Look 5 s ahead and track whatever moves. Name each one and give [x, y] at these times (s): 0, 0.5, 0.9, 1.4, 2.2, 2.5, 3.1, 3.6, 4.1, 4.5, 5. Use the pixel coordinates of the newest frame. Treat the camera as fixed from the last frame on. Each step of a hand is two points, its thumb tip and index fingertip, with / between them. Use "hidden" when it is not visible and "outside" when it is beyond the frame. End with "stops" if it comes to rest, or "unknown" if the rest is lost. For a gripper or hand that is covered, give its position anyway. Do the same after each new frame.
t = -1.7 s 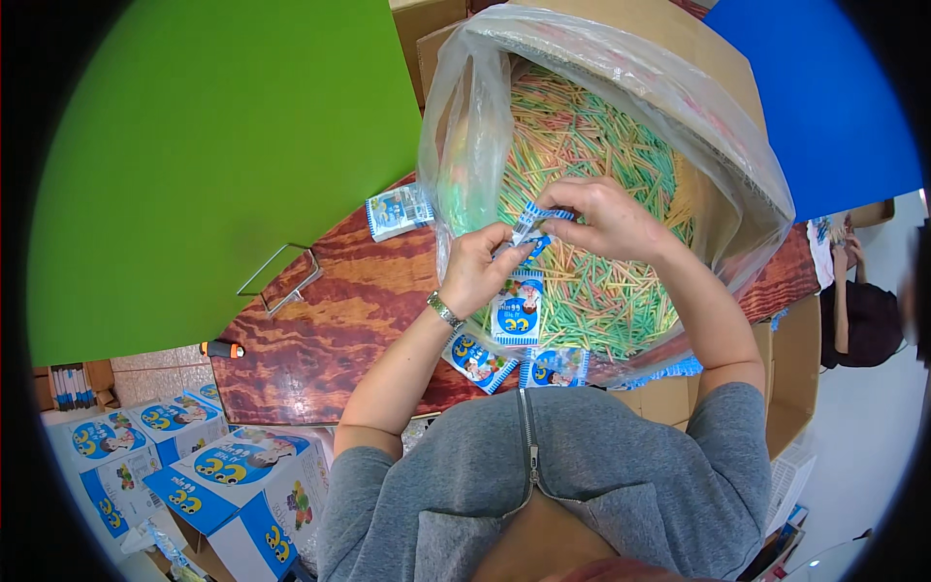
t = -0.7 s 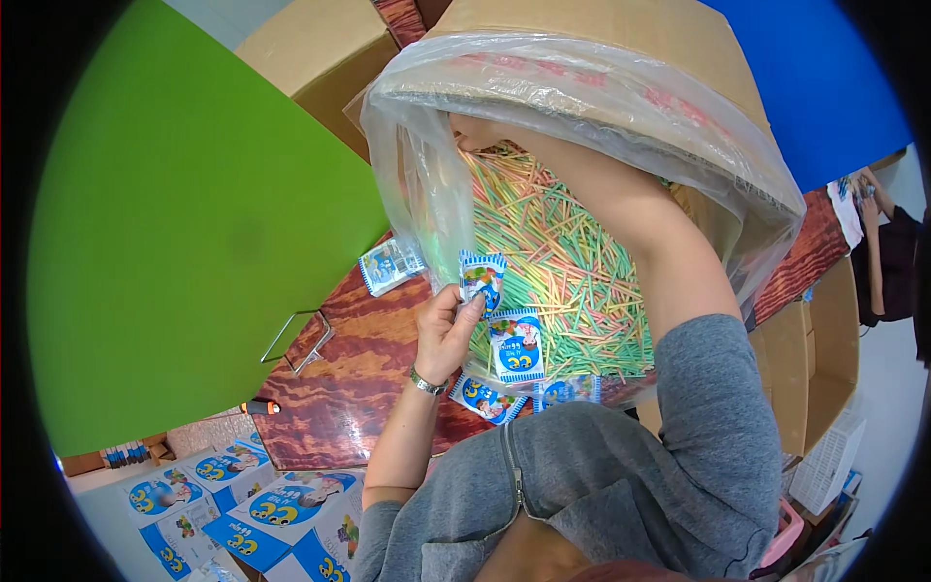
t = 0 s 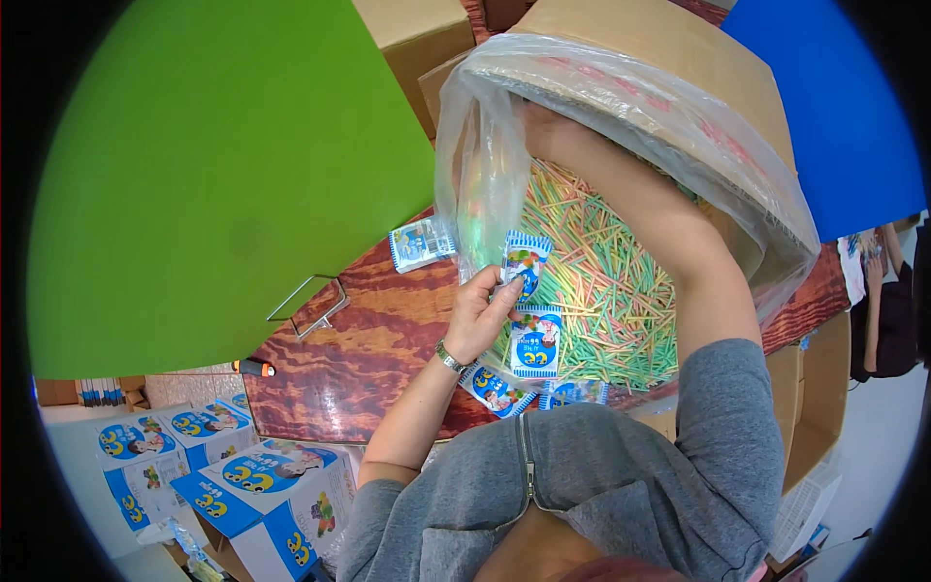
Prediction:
blue and white candy packet: [524, 265] [543, 243] [533, 243] [514, 242] [442, 252] stops
blue and white candy packet: [534, 340] [534, 340] [534, 340] [534, 340] [537, 326] [525, 290] [525, 260] [536, 258] [522, 243] [527, 251] [525, 259]
bunch of pastel candy straws: hidden [590, 196] [571, 223] hidden hidden hidden hidden hidden hidden hidden hidden
bunch of pastel candy straws: hidden hidden hidden hidden hidden hidden hidden hidden [577, 137] [616, 132] [570, 115]
left hand: [518, 285]/[521, 284] [521, 260]/[516, 249] [519, 259]/[515, 246] [508, 265]/[504, 236] [441, 264]/[424, 251] [524, 302]/[521, 286] [522, 279]/[515, 281] [534, 275]/[528, 277] [520, 265]/[516, 261] [526, 268]/[519, 266] [523, 277]/[517, 276]
right hand: [492, 128]/[491, 103] [597, 212]/[611, 220] [592, 239]/[609, 229] [532, 251]/[489, 199] [551, 303]/[558, 290] [545, 270]/[549, 257] [553, 178]/[547, 162] [537, 85]/[537, 66] [579, 146]/[591, 164] [617, 136]/[620, 151] [574, 122]/[587, 111]

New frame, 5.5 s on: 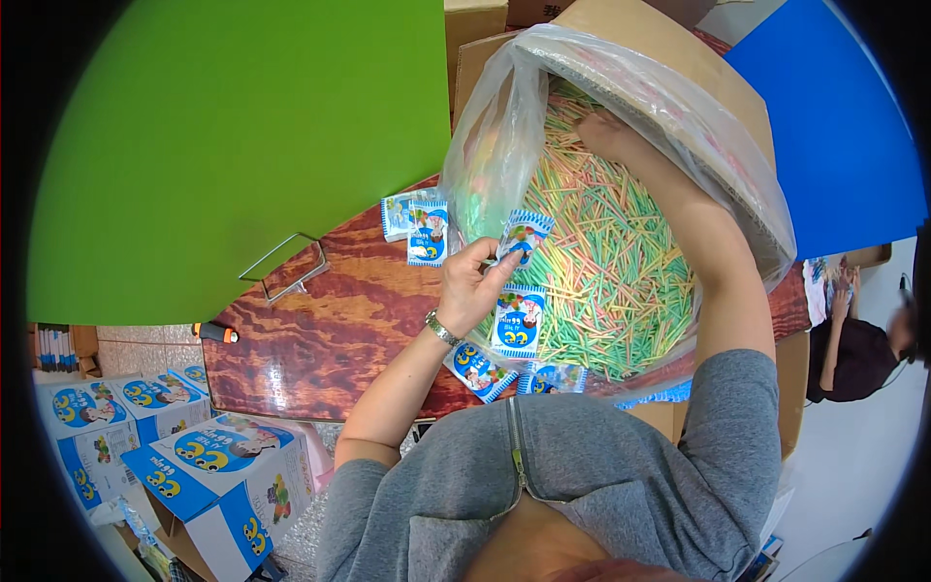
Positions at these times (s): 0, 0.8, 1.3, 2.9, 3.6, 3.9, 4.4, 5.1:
blue and white candy packet: [522, 240] [582, 237] [528, 196] [503, 246] [470, 245] [426, 248] stops
blue and white candy packet: [518, 320] [518, 320] [518, 320] [518, 320] [518, 320] [518, 320] [516, 308] [537, 282]
bunch of pastel candy straws: [573, 134] [596, 177] [584, 220] [521, 228] hidden hidden hidden hidden
left hand: [514, 257]/[510, 255] [577, 247]/[584, 243] [525, 202]/[539, 195] [510, 255]/[503, 235] [450, 250]/[460, 247] [411, 246]/[417, 245] [458, 271]/[451, 251] [522, 279]/[517, 280]
right hand: [598, 138]/[601, 132] [580, 197]/[564, 192] [573, 224]/[567, 239] [540, 236]/[523, 193] [499, 277]/[497, 230] [528, 302]/[534, 277] [534, 294]/[527, 266] [545, 262]/[548, 251]

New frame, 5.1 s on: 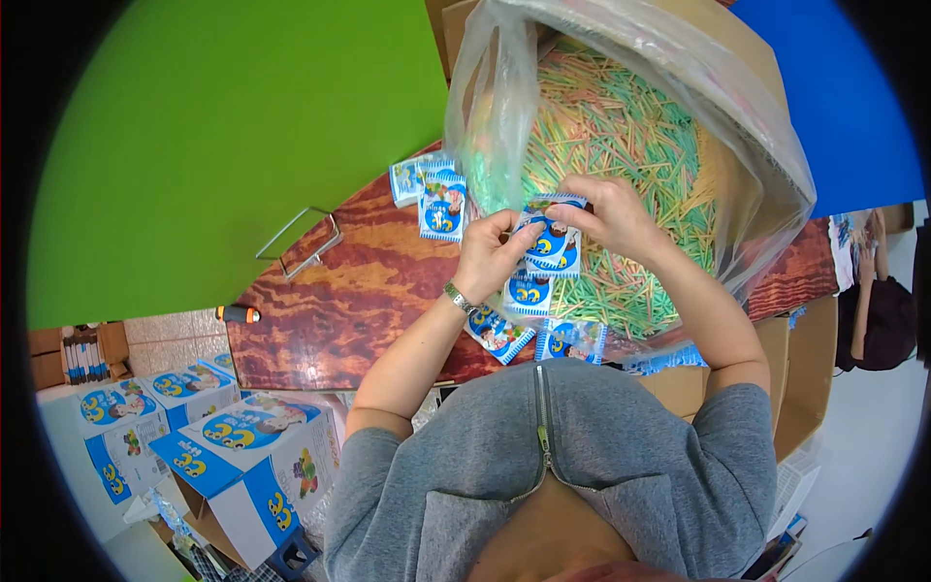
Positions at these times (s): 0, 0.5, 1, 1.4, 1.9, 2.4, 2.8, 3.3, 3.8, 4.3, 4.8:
blue and white candy packet: [550, 231] [563, 208] [540, 178] [538, 178] [529, 171] [531, 176] [535, 183] [537, 191] [515, 190] [448, 219] [441, 218]
bunch of pastel candy straws: hidden hidden hidden hidden [591, 58] [589, 153] [594, 145] [571, 171] hidden hidden hidden
left hand: [537, 231]/[532, 233] [554, 220]/[529, 191] [547, 204]/[530, 211] [545, 204]/[530, 212] [539, 197]/[526, 201] [538, 199]/[528, 203] [532, 204]/[512, 202] [516, 208]/[516, 197] [525, 214]/[515, 193] [442, 230]/[438, 226] [509, 237]/[498, 210]
right hand: [557, 211]/[560, 199] [579, 188]/[574, 178] [567, 121]/[564, 113] [571, 65]/[585, 55] [590, 58]/[592, 42] [595, 154]/[572, 154] [592, 158]/[586, 156] [592, 187]/[597, 170] [536, 199]/[503, 153] [554, 249]/[560, 217] [571, 232]/[573, 206]

